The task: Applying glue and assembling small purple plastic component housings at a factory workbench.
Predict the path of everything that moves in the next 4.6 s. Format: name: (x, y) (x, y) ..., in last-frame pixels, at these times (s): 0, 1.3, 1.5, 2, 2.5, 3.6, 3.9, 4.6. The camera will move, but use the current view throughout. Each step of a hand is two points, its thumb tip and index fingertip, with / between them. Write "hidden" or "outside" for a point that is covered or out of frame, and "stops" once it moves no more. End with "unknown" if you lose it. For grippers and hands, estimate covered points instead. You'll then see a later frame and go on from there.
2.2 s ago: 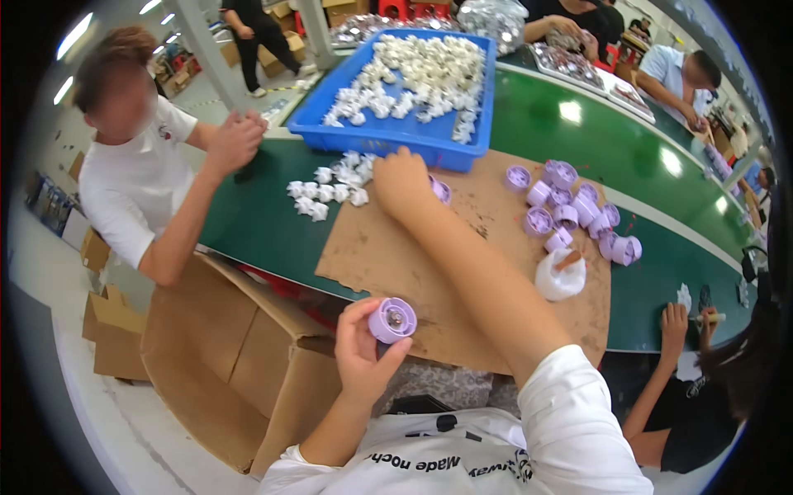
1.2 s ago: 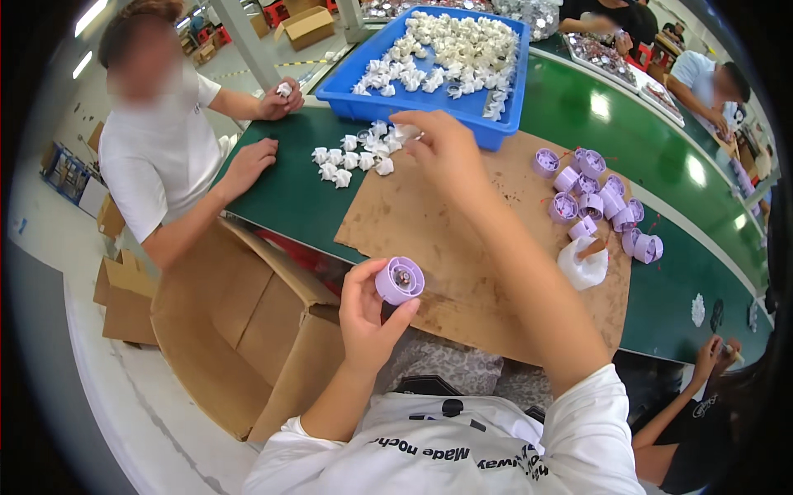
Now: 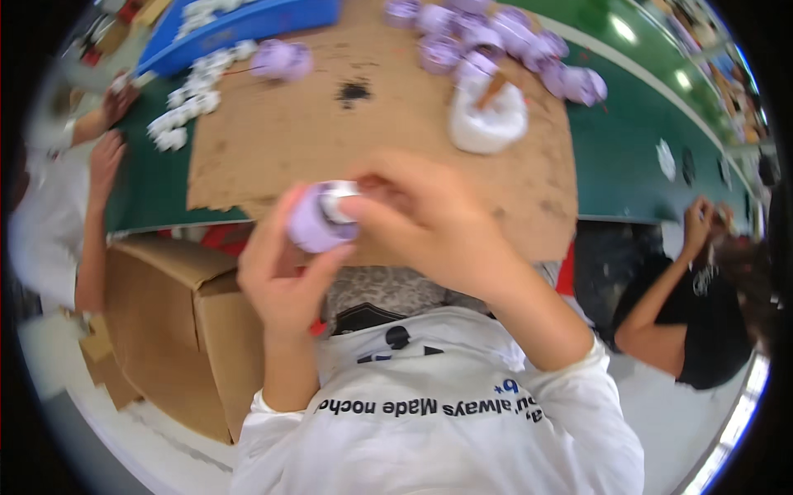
purple plastic motor housing: (320, 219) (636, 160) (634, 173) (652, 162) hidden hidden hidden hidden
purple plastic motor housing: (273, 59) (273, 59) (272, 62) (341, 111) (425, 139) (471, 186) (478, 193) (463, 189)
small white plastic rotor: (339, 202) (641, 160) (637, 172) (655, 161) hidden hidden hidden hidden
wooden glue spatula: (491, 90) (491, 90) (491, 90) (491, 90) (503, 97) (537, 199) (525, 202) (565, 177)
left hand: (348, 248)/(304, 190) (300, 88)/(267, 46) (285, 68)/(262, 42) (315, 100)/(330, 85) (396, 123)/(433, 114) (450, 179)/(466, 152) (463, 194)/(472, 156) (445, 194)/(455, 154)
right hand: (351, 208)/(355, 194) (624, 162)/(644, 150) (626, 166)/(646, 160) (529, 100)/(543, 74) (536, 89)/(532, 84) (575, 187)/(559, 177) (575, 188)/(564, 178) (621, 184)/(617, 168)

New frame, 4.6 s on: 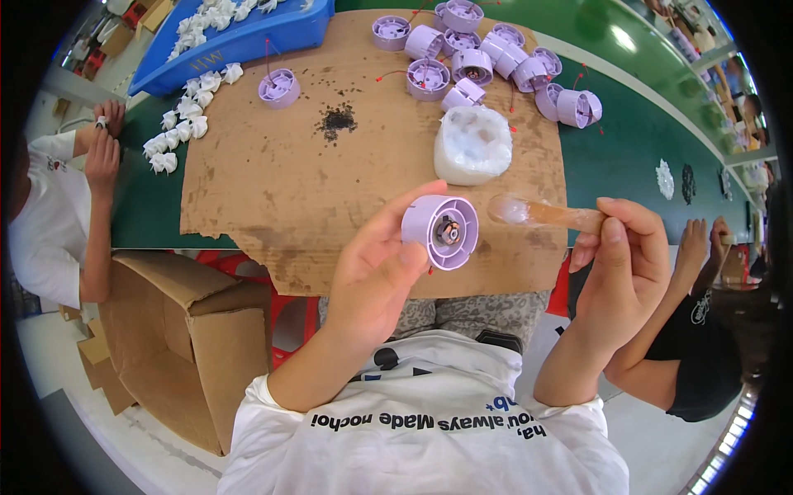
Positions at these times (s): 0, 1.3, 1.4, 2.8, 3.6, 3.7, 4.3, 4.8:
purple plastic motor housing: (441, 231) (432, 236) (432, 237) (240, 231) (207, 261) (222, 259) (280, 261) (295, 274)
small white plastic rotor: hidden hidden hidden hidden (189, 182) (217, 224) (292, 251) (320, 264)
wooden glue spatula: (551, 215) (492, 252) (492, 253) hidden (465, 125) stops
left hand: (417, 242)/(437, 189) (454, 277)/(420, 204) (453, 278)/(419, 204) (277, 245)/(231, 205) (220, 275)/(211, 226) (236, 272)/(223, 222) (307, 278)/(279, 217) (324, 287)/(309, 224)
right hand: (612, 221)/(608, 204) (533, 301)/(537, 284) (532, 304)/(534, 288) (286, 116)/(287, 86) (206, 175)/(225, 171) (238, 218)/(251, 203) (313, 245)/(320, 228) (355, 264)/(352, 246)

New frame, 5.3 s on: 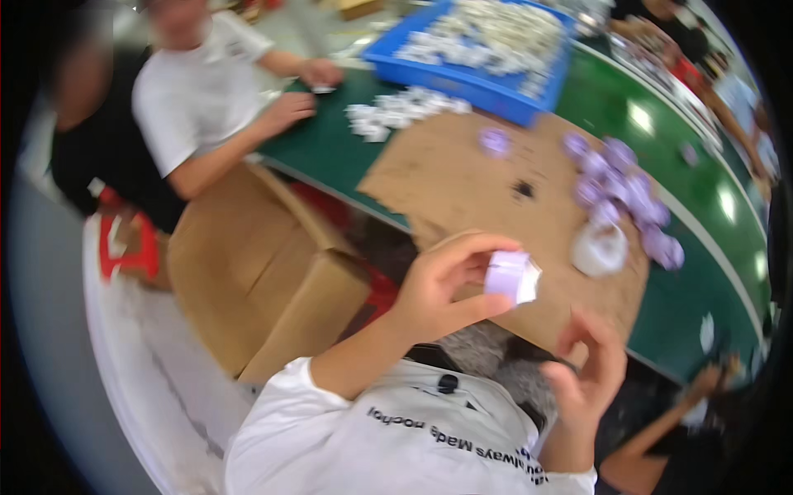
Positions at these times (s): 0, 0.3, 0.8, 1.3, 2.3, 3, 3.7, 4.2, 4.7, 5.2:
purple plastic motor housing: (507, 277) (577, 356) (676, 326) (684, 304) (684, 304) hidden hidden hidden hidden hidden
purple plastic motor housing: (494, 141) (494, 141) (491, 140) (536, 220) (558, 244) (551, 239) (566, 233) (562, 235) (556, 244) (555, 242)
small white plastic rotor: (529, 280) (590, 369) (680, 324) (686, 305) (686, 305) hidden hidden hidden hidden hidden
wooden glue spatula: (605, 233) (605, 233) (605, 233) (605, 233) (620, 242) (630, 272) (614, 283) (629, 301) (614, 302) (622, 293)
left hand: (510, 313)/(518, 255) (560, 377)/(578, 311) (502, 154)/(490, 116) (533, 202)/(541, 203) (548, 227)/(567, 231) (536, 220)/(562, 226) (560, 211)/(578, 223) (554, 211)/(580, 228) (547, 220)/(578, 239) (546, 218)/(578, 241)
right hand: (527, 369)/(571, 309) (547, 367)/(599, 335) (671, 324)/(694, 319) (627, 253)/(638, 241) (636, 255)/(640, 249) (647, 303)/(647, 298) (626, 308)/(625, 301) (636, 329)/(637, 320) (623, 326)/(623, 321) (628, 319)/(631, 315)

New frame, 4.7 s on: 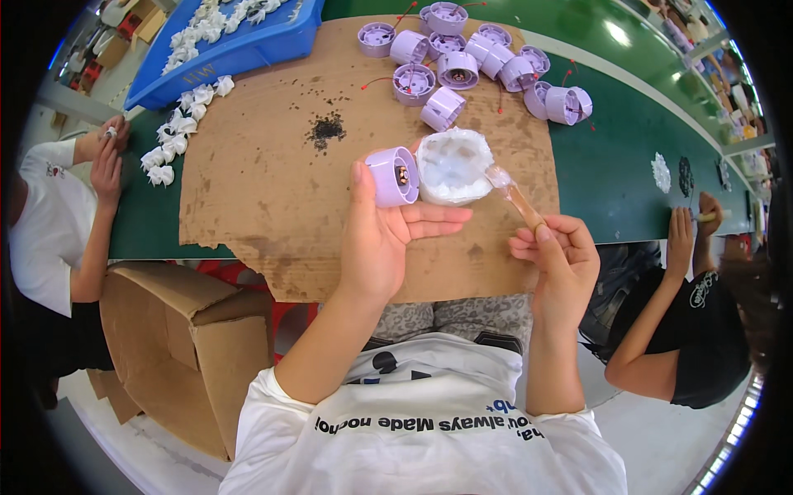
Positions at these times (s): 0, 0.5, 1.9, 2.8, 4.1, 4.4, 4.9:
purple plastic motor housing: (393, 177) (391, 175) hidden (383, 180) (399, 238) (395, 238) (362, 228)
wooden glue spatula: (519, 202) (523, 186) (529, 177) (523, 233) (459, 243) (456, 241) (554, 168)
right hand: (545, 226)/(543, 219) (548, 216)/(550, 209) (558, 214)/(565, 209) (545, 264)/(555, 251) (510, 277)/(510, 259) (507, 272)/(508, 256) (594, 212)/(609, 185)

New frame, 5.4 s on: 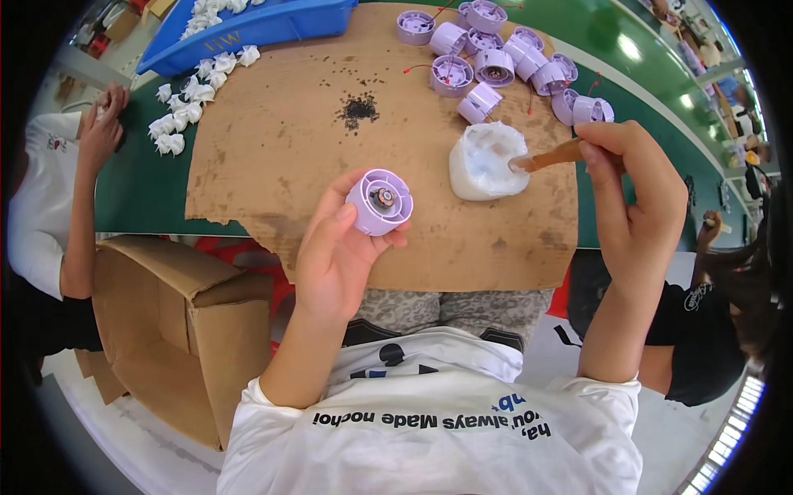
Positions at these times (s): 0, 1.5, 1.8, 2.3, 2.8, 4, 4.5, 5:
purple plastic motor housing: (380, 203) (212, 267) (278, 242) (358, 233) (374, 228) (496, 235) (610, 187) (642, 166)
purple plastic motor housing: (480, 103) (480, 103) (480, 103) (480, 103) (480, 103) (480, 103) (480, 103) (456, 47)
small white plastic rotor: hidden (209, 124) (342, 211) (443, 233) (451, 260) (555, 237) (616, 190) (645, 162)
left hand: (345, 205)/(372, 173) (198, 280)/(215, 236) (261, 265)/(273, 200) (318, 204)/(379, 196) (340, 205)/(389, 198) (471, 319)/(470, 207) (446, 116)/(496, 91) (437, 80)/(462, 23)
right hand: (595, 147)/(592, 133) (219, 131)/(234, 120) (358, 226)/(349, 199) (453, 263)/(445, 214) (453, 292)/(448, 247) (494, 361)/(525, 187) (602, 199)/(622, 164) (606, 196)/(621, 162)

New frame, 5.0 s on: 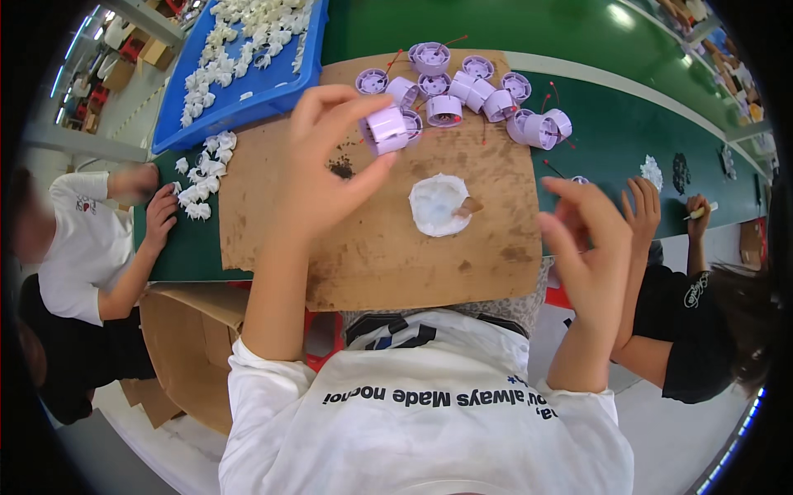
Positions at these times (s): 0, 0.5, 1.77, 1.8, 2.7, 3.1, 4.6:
purple plastic motor housing: (385, 129) (377, 241) (399, 271) (399, 273) (404, 279) (400, 274) (287, 297)
wooden glue spatula: (467, 207) (463, 208) (471, 249) (468, 252) (462, 267) (480, 255) (445, 228)
left hand: (379, 156)/(385, 107) (377, 261)/(379, 210) (406, 299)/(403, 240) (407, 300)/(405, 242) (407, 299)/(414, 249) (403, 298)/(408, 244) (308, 317)/(280, 278)
right hand: (542, 221)/(556, 187) (472, 207)/(475, 199) (514, 241)/(507, 223) (510, 242)/(502, 225) (508, 253)/(501, 242) (524, 244)/(525, 229) (238, 178)/(225, 154)

